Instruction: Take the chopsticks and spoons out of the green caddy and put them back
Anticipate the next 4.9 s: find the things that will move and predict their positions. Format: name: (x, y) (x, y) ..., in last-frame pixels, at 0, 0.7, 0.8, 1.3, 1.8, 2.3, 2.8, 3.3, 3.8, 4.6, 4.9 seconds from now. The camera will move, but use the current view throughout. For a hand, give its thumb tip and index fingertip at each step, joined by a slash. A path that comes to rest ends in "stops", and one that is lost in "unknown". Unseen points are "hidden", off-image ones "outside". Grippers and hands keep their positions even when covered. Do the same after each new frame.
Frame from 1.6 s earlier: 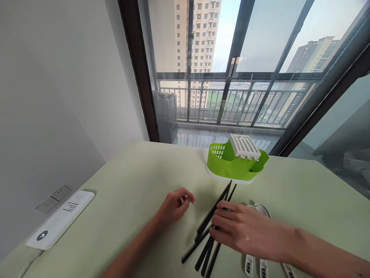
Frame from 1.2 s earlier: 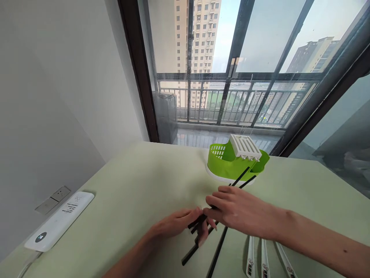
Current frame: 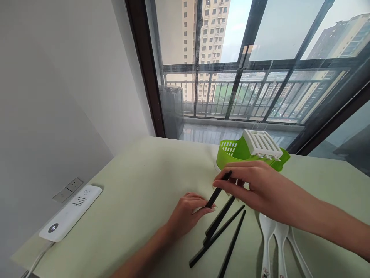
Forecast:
pair of black chopsticks: (219, 190) (217, 178) (224, 160) (244, 130) (239, 137) stops
pair of black chopsticks: (219, 219) (219, 219) (219, 219) (219, 219) (219, 219) (219, 219) (222, 214) (214, 201) (214, 197) (221, 202) (220, 206)
left hand: (215, 210)/(218, 207) (206, 197)/(209, 194) (195, 186)/(202, 185) (193, 184)/(198, 192) (196, 187)/(199, 196) (200, 192)/(201, 200) (200, 189)/(200, 198) (202, 190)/(200, 198) (204, 197)/(203, 201) (215, 210)/(218, 210) (216, 211)/(217, 219)
right hand: (215, 182)/(219, 192) (223, 159)/(228, 167) (238, 138)/(242, 148) (253, 108)/(257, 114) (244, 118)/(247, 116) (232, 191)/(228, 190) (244, 200)/(231, 194) (240, 194)/(233, 194) (236, 194)/(234, 197) (246, 190)/(249, 196) (243, 192)/(244, 198)

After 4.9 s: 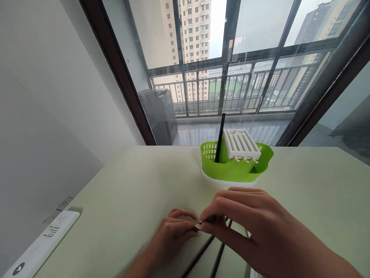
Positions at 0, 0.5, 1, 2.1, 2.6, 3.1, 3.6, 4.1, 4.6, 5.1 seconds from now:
pair of black chopsticks: (199, 225) (202, 226) (226, 212) (215, 142) (221, 140) stops
pair of black chopsticks: (212, 249) (212, 249) (212, 249) (212, 249) (199, 235) (215, 246) (193, 214) (189, 203) (183, 211) (170, 203)
left hand: (198, 229)/(201, 238) (201, 236)/(204, 233) (199, 237)/(200, 225) (208, 270)/(196, 247) (198, 248)/(194, 240) outside/(202, 254) (185, 221)/(184, 216) (182, 209)/(176, 211) (179, 207)/(180, 207) (166, 208)/(173, 209)
right hand: (203, 222)/(207, 229) (210, 223)/(208, 228) (240, 225)/(241, 217) (209, 123)/(218, 130) (207, 133)/(210, 121) (204, 187)/(203, 187) (231, 178)/(230, 183) (227, 179)/(228, 185) (218, 186)/(216, 189) (203, 209)/(198, 199)

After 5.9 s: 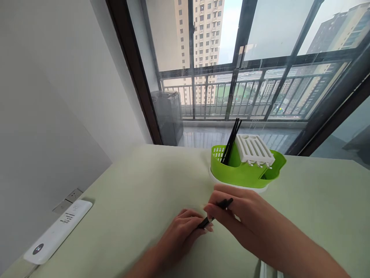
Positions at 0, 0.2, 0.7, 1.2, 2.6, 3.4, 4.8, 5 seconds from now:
pair of black chopsticks: (212, 216) (211, 216) (208, 209) (262, 132) (230, 141) stops
white soup spoon: (291, 255) (291, 255) (291, 255) (291, 255) (291, 255) (291, 252) (231, 152) (226, 156)
left hand: (205, 229)/(213, 232) (206, 228)/(213, 231) (206, 226)/(213, 227) (200, 221)/(200, 204) (199, 217)/(202, 219) (200, 213)/(201, 218) (199, 220)/(203, 225) (199, 221)/(203, 226)
right hand: (208, 203)/(221, 225) (204, 205)/(215, 225) (207, 199)/(207, 206) (304, 99)/(288, 115) (267, 220)/(272, 223) (282, 221)/(275, 222) (244, 147)/(235, 143) (237, 155)/(229, 152)

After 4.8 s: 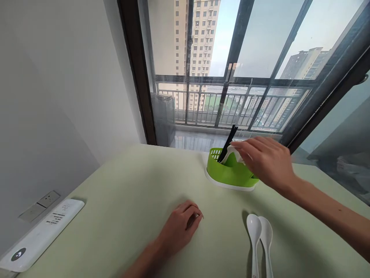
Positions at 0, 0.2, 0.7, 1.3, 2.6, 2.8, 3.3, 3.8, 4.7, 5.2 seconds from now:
white soup spoon: (230, 151) (225, 156) (227, 163) stops
white soup spoon: (267, 244) (267, 244) (267, 244) (267, 244) (255, 139) (230, 142) (217, 156) stops
white soup spoon: (254, 242) (254, 242) (254, 242) (254, 242) (254, 242) (254, 242) (254, 242) (254, 242) (241, 239) (220, 220)
left hand: (199, 216)/(202, 221) (199, 217)/(203, 221) (199, 217)/(202, 221) (199, 216)/(202, 219) (200, 216)/(202, 220) (199, 216)/(202, 220) (199, 216)/(201, 220) (198, 215)/(201, 219) (199, 211)/(199, 217) (199, 218)/(202, 207)
right hand: (242, 148)/(234, 145) (235, 156)/(227, 153) (235, 163)/(228, 162) (266, 204)/(257, 194) (275, 134)/(274, 129) (241, 135)/(244, 135) (223, 155)/(224, 158) (226, 168)/(221, 157) (254, 232)/(246, 232) (240, 234)/(232, 234)

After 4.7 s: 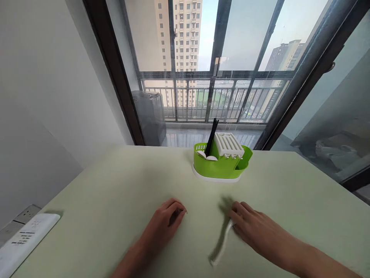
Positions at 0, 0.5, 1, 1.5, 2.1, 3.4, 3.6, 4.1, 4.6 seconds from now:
white soup spoon: (227, 233) (207, 217) (205, 219) (211, 196) (202, 137) (196, 148) stops
green and white utensil caddy: (221, 161) (221, 161) (221, 161) (221, 161) (221, 161) (220, 163) (221, 162) (244, 156) (259, 157)
left hand: (184, 212)/(186, 217) (185, 218)/(188, 206) (190, 225)/(188, 234) (172, 198)/(179, 212) (163, 188)/(171, 202) (173, 196)/(176, 206) (173, 196)/(176, 206) (174, 196)/(176, 208) (175, 198)/(178, 210)
right hand: (239, 224)/(232, 225) (225, 229)/(219, 230) (215, 233)/(196, 220) (216, 199)/(209, 188) (195, 139)/(207, 142) (227, 162)/(219, 146) (229, 160)/(221, 144) (258, 153)/(251, 141) (282, 154)/(274, 143)

